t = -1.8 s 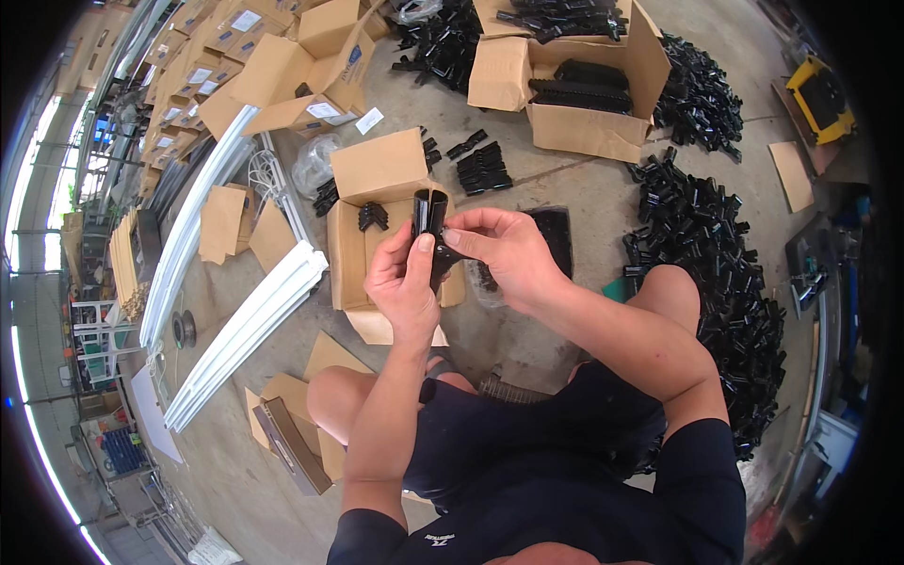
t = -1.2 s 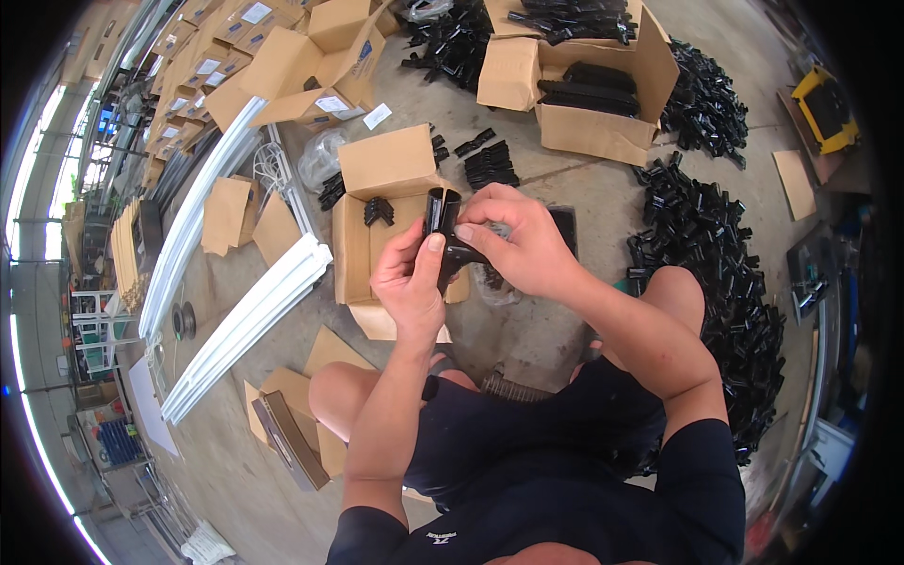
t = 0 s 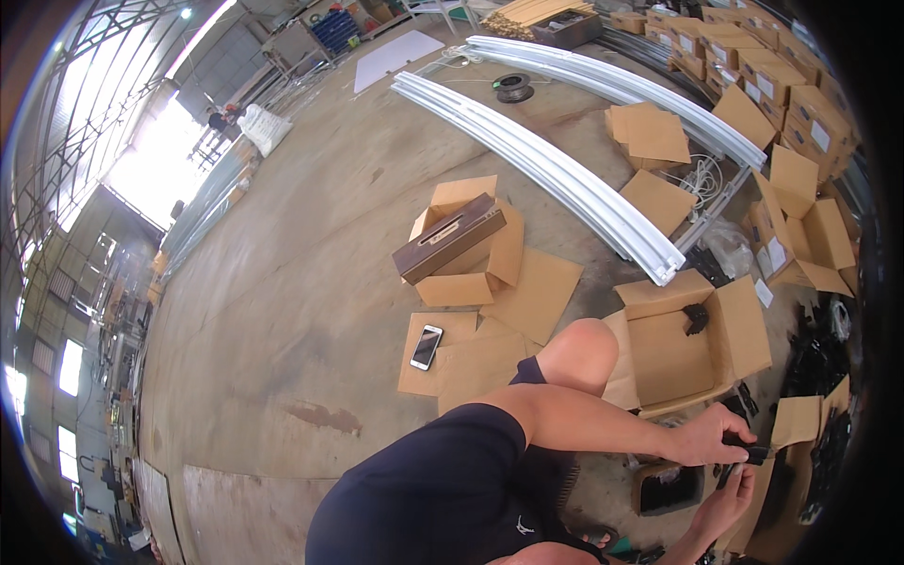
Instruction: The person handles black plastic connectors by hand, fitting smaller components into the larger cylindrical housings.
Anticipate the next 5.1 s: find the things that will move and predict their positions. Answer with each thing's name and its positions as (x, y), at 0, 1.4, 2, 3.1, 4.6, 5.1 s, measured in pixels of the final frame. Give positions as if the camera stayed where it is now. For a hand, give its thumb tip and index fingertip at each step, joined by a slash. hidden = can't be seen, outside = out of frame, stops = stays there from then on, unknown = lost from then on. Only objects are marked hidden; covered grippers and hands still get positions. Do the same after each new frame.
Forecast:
black T-shaped pipe connector: (740, 452) (721, 453) (721, 456) (722, 460) (737, 457) (721, 455)
left hand: (738, 456)/(747, 440) (718, 449)/(730, 436) (722, 442)/(733, 432) (724, 455)/(737, 444) (703, 475)/(753, 440) (708, 467)/(732, 445)
right hand: (742, 469)/(737, 467) (724, 468)/(728, 467) (726, 470)/(726, 471) (717, 472)/(719, 472) (748, 474)/(747, 458) (771, 494)/(770, 480)

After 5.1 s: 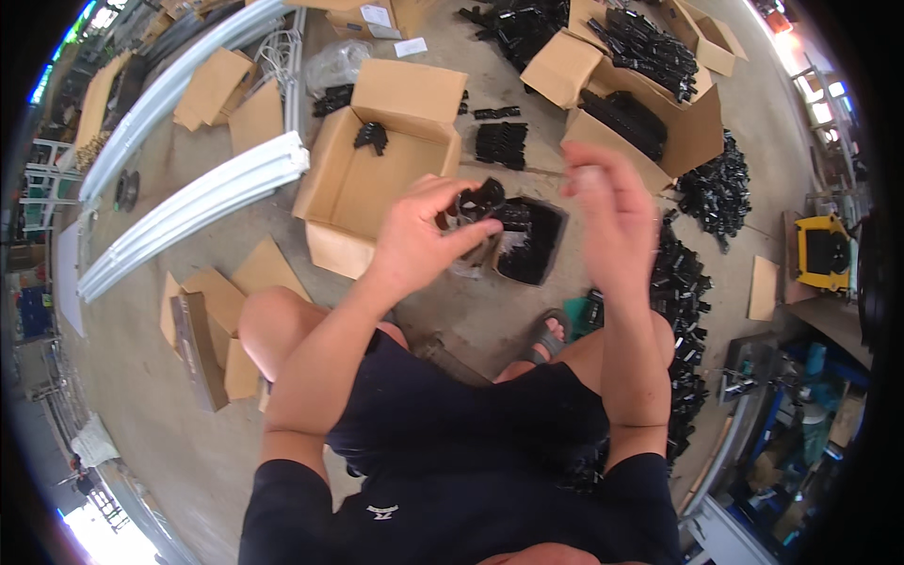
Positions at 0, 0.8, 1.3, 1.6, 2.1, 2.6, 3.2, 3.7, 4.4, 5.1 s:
black T-shaped pipe connector: (484, 210) (501, 237) (503, 237) (507, 236) (506, 236) (500, 220) (502, 220) (506, 206) stops
left hand: (489, 235)/(481, 190) (502, 265)/(489, 223) (506, 263)/(495, 224) (509, 264)/(499, 226) (507, 262)/(499, 225) (504, 247)/(492, 206) (492, 242)/(476, 140) (497, 230)/(499, 196) (496, 228)/(495, 199) (507, 224)/(507, 196)
right hand: (592, 165)/(569, 155) outside/(696, 529) (753, 555)/(710, 528) (761, 547)/(695, 530) unknown

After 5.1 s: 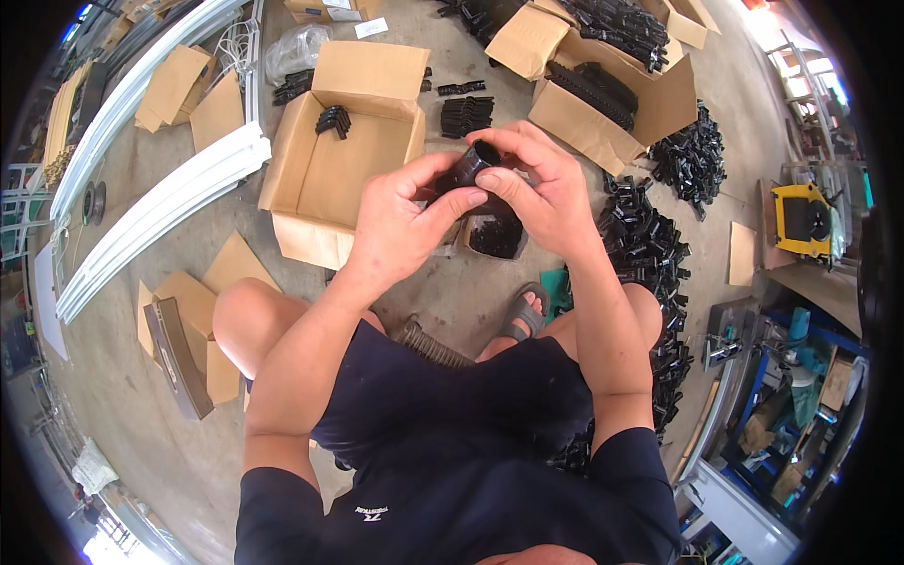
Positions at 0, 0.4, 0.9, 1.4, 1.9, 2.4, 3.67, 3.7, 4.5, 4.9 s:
black T-shaped pipe connector: (470, 174) (467, 180) (464, 182) (397, 175) (352, 170) (387, 158) (439, 199) (439, 199) (437, 190) (451, 181)
left hand: (476, 196)/(474, 167) (468, 195)/(466, 169) (470, 186)/(476, 163) (395, 156)/(412, 145) (344, 150)/(365, 141) (392, 150)/(399, 143) (440, 220)/(434, 192) (439, 220)/(433, 192) (439, 207)/(434, 181) (450, 193)/(439, 164)
right hand: (482, 177)/(479, 143) (477, 176)/(474, 145) (473, 165)/(475, 141) (462, 188)/(457, 182) (431, 227)/(431, 220) (505, 232)/(509, 227) (451, 204)/(449, 190) (451, 205)/(447, 191) (459, 199)/(445, 162) (472, 178)/(466, 149)

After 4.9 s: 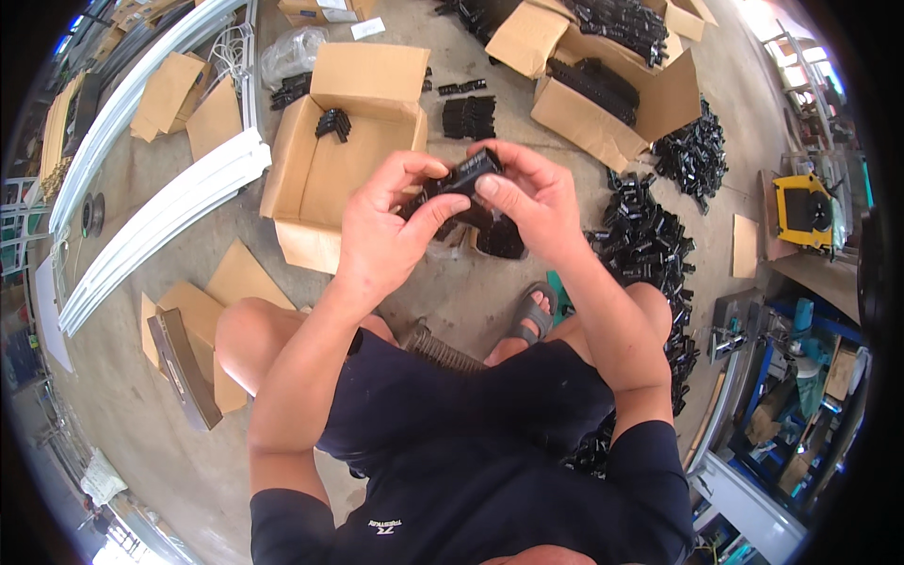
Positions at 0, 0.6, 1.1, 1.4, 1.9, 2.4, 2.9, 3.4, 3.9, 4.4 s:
black T-shaped pipe connector: (460, 188) (413, 182) (365, 174) (357, 174) (401, 164) (446, 170) (455, 163) (456, 161) (457, 171) (462, 175)
left hand: (460, 201)/(447, 171) (395, 170)/(380, 159) (336, 165)/(321, 157) (327, 159)/(320, 156) (373, 143)/(367, 142) (430, 154)/(411, 150) (442, 150)/(425, 146) (447, 152)/(430, 145) (447, 153)/(431, 149) (455, 163)/(439, 157)
right hand: (482, 184)/(474, 154) (458, 174)/(458, 172) (437, 227)/(436, 220) (426, 233)/(427, 225) (497, 155)/(485, 151) (500, 151)/(490, 133) (474, 148)/(467, 140) (474, 153)/(468, 144) (483, 163)/(482, 157) (481, 168)/(476, 169)

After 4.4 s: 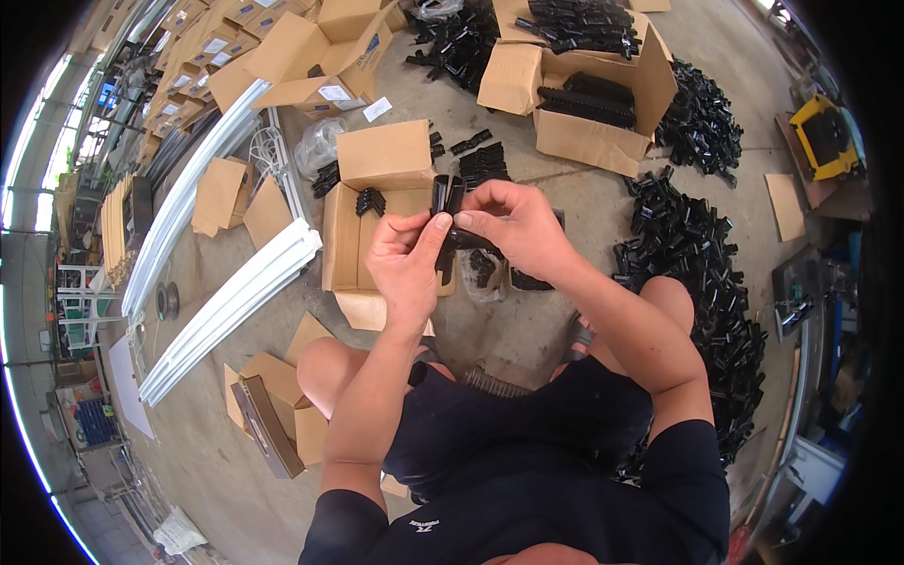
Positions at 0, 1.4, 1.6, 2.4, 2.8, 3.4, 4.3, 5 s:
black T-shaped pipe connector: (449, 227) (458, 224) (457, 224) (459, 226) (457, 224) (455, 224) (434, 221) (422, 220)
left hand: (439, 219)/(427, 218) (449, 222)/(437, 220) (448, 222)/(437, 220) (449, 224)/(437, 220) (448, 223)/(437, 219) (446, 219)/(434, 218) (414, 218)/(407, 217) (394, 208)/(394, 206)
right hand: (463, 218)/(463, 219) (476, 215)/(476, 216) (477, 215)/(480, 216) (476, 220)/(481, 217) (478, 220)/(480, 211) (476, 216)/(479, 207) (454, 220)/(460, 210) (442, 217)/(448, 208)

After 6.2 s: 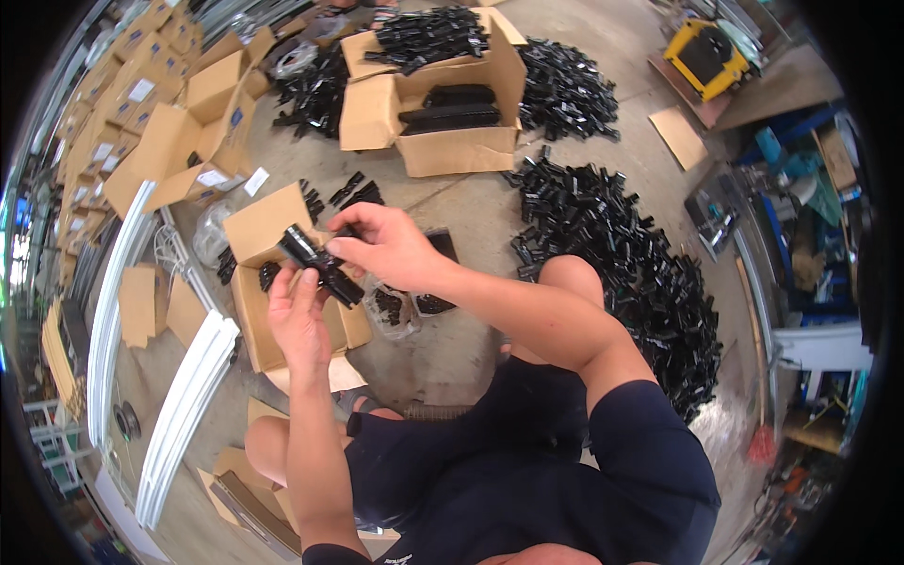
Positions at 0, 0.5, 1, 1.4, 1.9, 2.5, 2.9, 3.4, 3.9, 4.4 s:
black T-shaped pipe connector: (323, 263) (327, 256) (329, 255) (323, 260) (574, 179) hidden hidden hidden hidden hidden
left hand: (307, 274)/(299, 257) (314, 270)/(306, 250) (314, 262)/(301, 246) (309, 266)/(298, 249) (316, 252)/(328, 238) (373, 316)/(384, 293) (267, 272)/(270, 252) (196, 317)/(203, 296) (349, 357)/(339, 351) (405, 431)/(406, 416)
right hand: (334, 248)/(333, 232) (342, 244)/(337, 225) (351, 235)/(345, 217) (344, 241)/(338, 224) (582, 178)/(587, 158) (726, 385)/(724, 387) (675, 271)/(664, 254) (561, 378)/(557, 356) (415, 305)/(412, 303) (297, 289)/(304, 277)

